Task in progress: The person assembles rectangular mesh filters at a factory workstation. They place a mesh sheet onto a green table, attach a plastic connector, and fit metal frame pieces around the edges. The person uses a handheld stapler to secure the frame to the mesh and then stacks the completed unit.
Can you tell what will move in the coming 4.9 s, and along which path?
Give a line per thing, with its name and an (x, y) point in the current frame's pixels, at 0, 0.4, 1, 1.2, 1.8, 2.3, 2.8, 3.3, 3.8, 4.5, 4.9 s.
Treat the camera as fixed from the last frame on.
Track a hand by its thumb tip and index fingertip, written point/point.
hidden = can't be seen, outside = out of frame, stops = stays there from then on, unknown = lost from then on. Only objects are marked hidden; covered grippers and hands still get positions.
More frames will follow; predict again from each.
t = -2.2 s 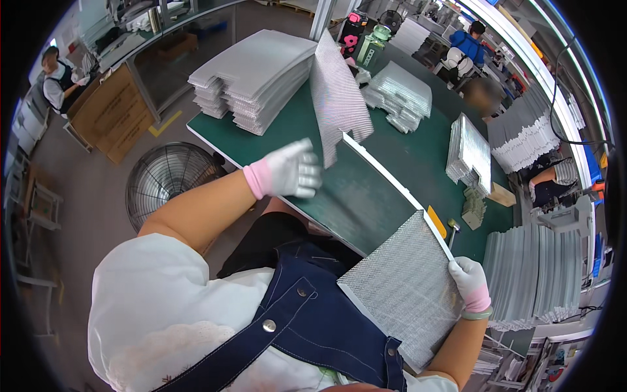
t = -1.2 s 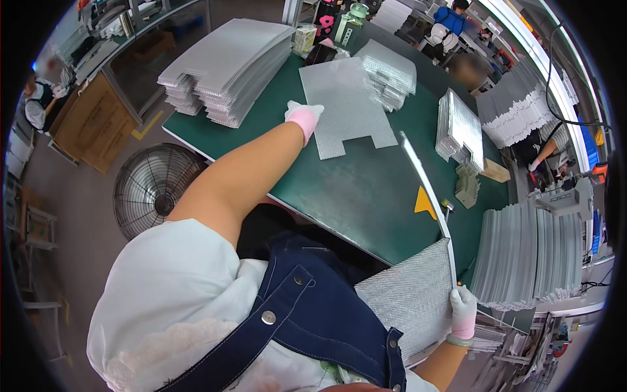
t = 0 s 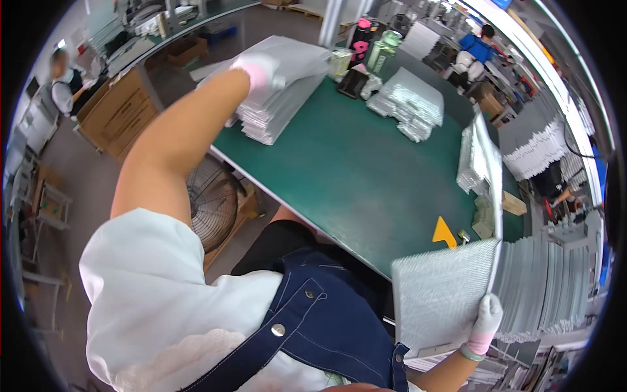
metal-framed mesh filter: (443, 296) (489, 190) (441, 229) (401, 276) (450, 217) (456, 193) (444, 180) (445, 175) (449, 186) (393, 225) (395, 225)
fine notched mesh sheet: (279, 59) (267, 72) stops
left hand: (278, 71)/(267, 64) (468, 175)/(464, 139) (373, 213)/(375, 210) (366, 219)/(371, 216) (368, 213)/(370, 204) (408, 191)/(419, 179) (444, 136)/(451, 131) (445, 134)/(451, 122) (443, 149)/(450, 138) (406, 155)/(405, 144) (406, 170)/(413, 145)
right hand: (488, 296)/(481, 302) (504, 249)/(493, 247) (413, 248)/(419, 232) (409, 250)/(412, 239) (405, 252)/(413, 240) (405, 252)/(416, 233) (505, 197)/(508, 188) (500, 187)/(521, 163) (506, 196)/(516, 170) (448, 208)/(450, 196) (450, 211)/(451, 198)

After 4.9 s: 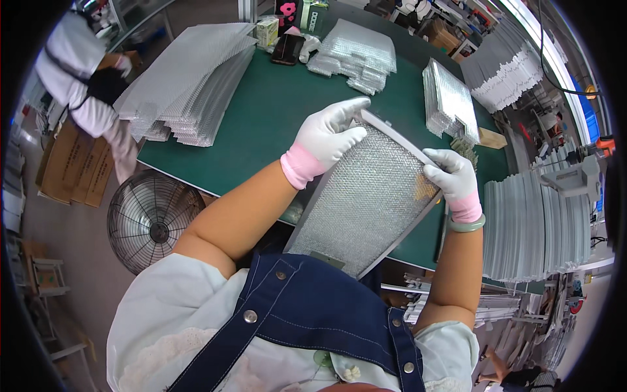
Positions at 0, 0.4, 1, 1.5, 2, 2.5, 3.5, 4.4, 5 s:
metal-framed mesh filter: (364, 199) (364, 201) (356, 208) (349, 214) (459, 195) (403, 141) (403, 134) (411, 134) (419, 142)
small hammer: (442, 233) (442, 233) (442, 233) (442, 233) (444, 216) (445, 206) (466, 235) (445, 240) (445, 240)
orange power screwdriver with gray feeder: (578, 171) (578, 171) (578, 171) (578, 171) (578, 171) (578, 171) (578, 171) (572, 156) (552, 170)
left hand: (362, 136)/(364, 104) (364, 140)/(363, 114) (360, 150)/(358, 125) (347, 160)/(345, 130) (442, 167)/(474, 124) (422, 231)/(424, 208) (430, 238)/(420, 213) (433, 235)/(428, 217) (456, 234)/(451, 214)
right hand: (425, 169)/(423, 153) (421, 171)/(420, 153) (387, 159)/(397, 149) (377, 163)/(387, 151) (509, 199)/(516, 177) (433, 210)/(445, 209) (488, 240)/(488, 226) (577, 194)/(577, 183) (602, 177)/(600, 151)

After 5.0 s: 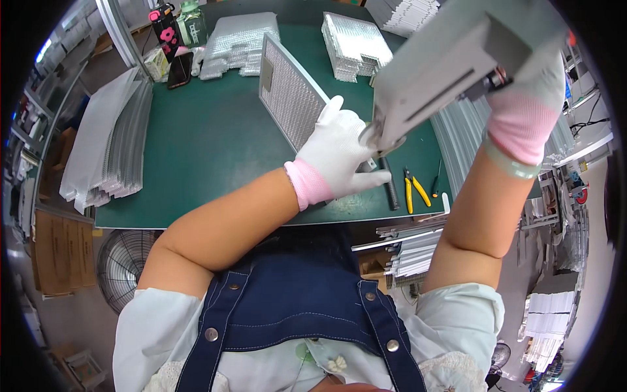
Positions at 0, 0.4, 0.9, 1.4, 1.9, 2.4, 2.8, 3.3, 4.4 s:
metal-framed mesh filter: (292, 98) (292, 98) (292, 100) (299, 98) (256, 159) (268, 180) (341, 227) (336, 251) (343, 226)
orange power screwdriver with gray feeder: (480, 59) (493, 75) (451, 59) (465, 60) (451, 85) (442, 143) (455, 136) (400, 125) (465, 97)
left hand: (381, 173)/(366, 154) (384, 169)/(368, 153) (382, 165)/(384, 142) (387, 167)/(389, 142) (326, 209)/(316, 192) (234, 123)/(221, 114) (310, 200)/(300, 186) (306, 255)/(304, 249) (339, 204)/(325, 196)
right hand: (530, 15)/outside (545, 64)/(537, 31) (458, 43)/(452, 38) (480, 53)/(471, 39) (498, 63)/(496, 67) (479, 129)/(484, 122) (484, 119)/(492, 122) (448, 90)/(449, 85) (560, 92)/(544, 49)

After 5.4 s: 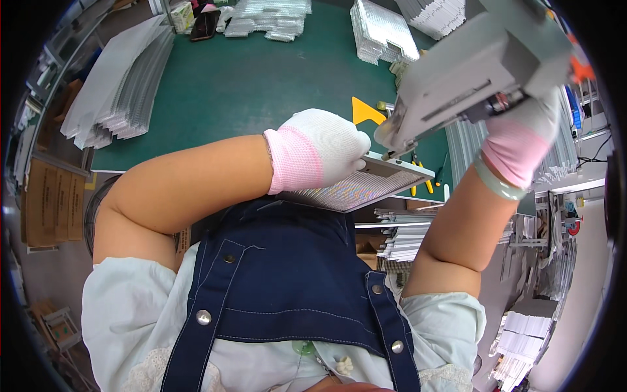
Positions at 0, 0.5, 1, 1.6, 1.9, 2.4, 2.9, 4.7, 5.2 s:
metal-framed mesh filter: (355, 184) (353, 183) (353, 188) (354, 194) (355, 189) (364, 192) (435, 21) hidden hidden
orange power screwdriver with gray feeder: (480, 78) (461, 64) (468, 72) (471, 77) (382, 35) (427, 28) (533, 81) stops
left hand: (355, 162)/(340, 154) (356, 163)/(341, 154) (357, 168)/(342, 159) (362, 174)/(349, 165) (338, 159)/(359, 138) (329, 170)/(337, 158) (294, 72)/(310, 33) unknown
right hand: (524, 57)/(517, 46) (490, 50)/(485, 35) (487, 57)/(474, 48) (493, 70)/(484, 61) (466, 50)/(465, 35) (523, 31)/(514, 32) (495, 122)/(503, 86) (570, 141)/(586, 151) (362, 177)/(369, 159)

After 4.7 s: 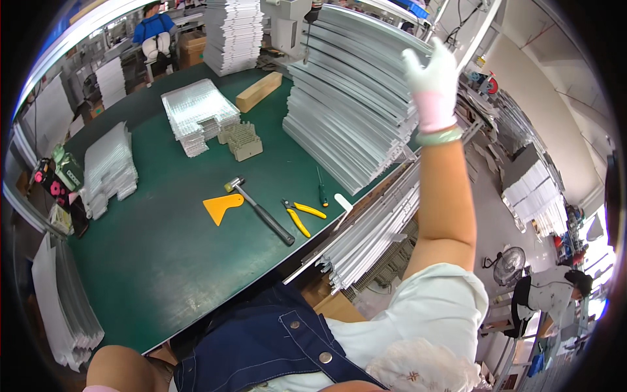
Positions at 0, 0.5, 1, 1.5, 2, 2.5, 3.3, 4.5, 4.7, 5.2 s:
fine notched mesh sheet: (49, 299) (49, 299) (51, 300) (31, 294) (153, 255) (144, 253) (144, 253) hidden hidden hidden
shiny notched mesh sheet: (108, 165) (108, 165) (108, 165) (108, 165) (108, 165) (105, 161) (81, 178) (153, 262) (151, 261) (145, 261)
right hand: (407, 50)/(435, 37) (252, 265)/(244, 248) (227, 275)/(220, 263) (225, 273)/(216, 256) (193, 280)/(180, 255) (129, 151)/(142, 136) (128, 179)/(128, 158) (200, 271)/(212, 246) (200, 273)/(212, 248) (200, 275)/(188, 250)

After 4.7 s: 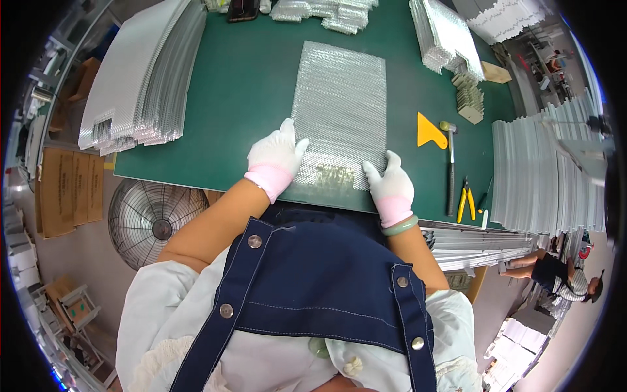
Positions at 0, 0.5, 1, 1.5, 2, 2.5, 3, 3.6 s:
shiny notched mesh sheet: (339, 114) (339, 110) (353, 102) (353, 102) (353, 102) (353, 102) hidden hidden
shiny notched mesh sheet: (450, 31) (450, 31) (453, 28) (450, 27) (503, 8) (324, 46) (353, 108) (340, 114)
left hand: (305, 142)/(287, 125) (305, 141)/(304, 108) (312, 156)/(299, 122) (311, 158)/(298, 123) (312, 157)/(297, 123) (358, 105)/(352, 59) (319, 139)/(290, 115) (308, 131)/(286, 126)
right hand: (366, 164)/(391, 154) (366, 166)/(378, 138) (442, 37)/(444, 42) (446, 20)/(457, 16) (526, 34)/(534, 44) (375, 186)/(405, 125) (377, 157)/(405, 141) (364, 149)/(392, 136)

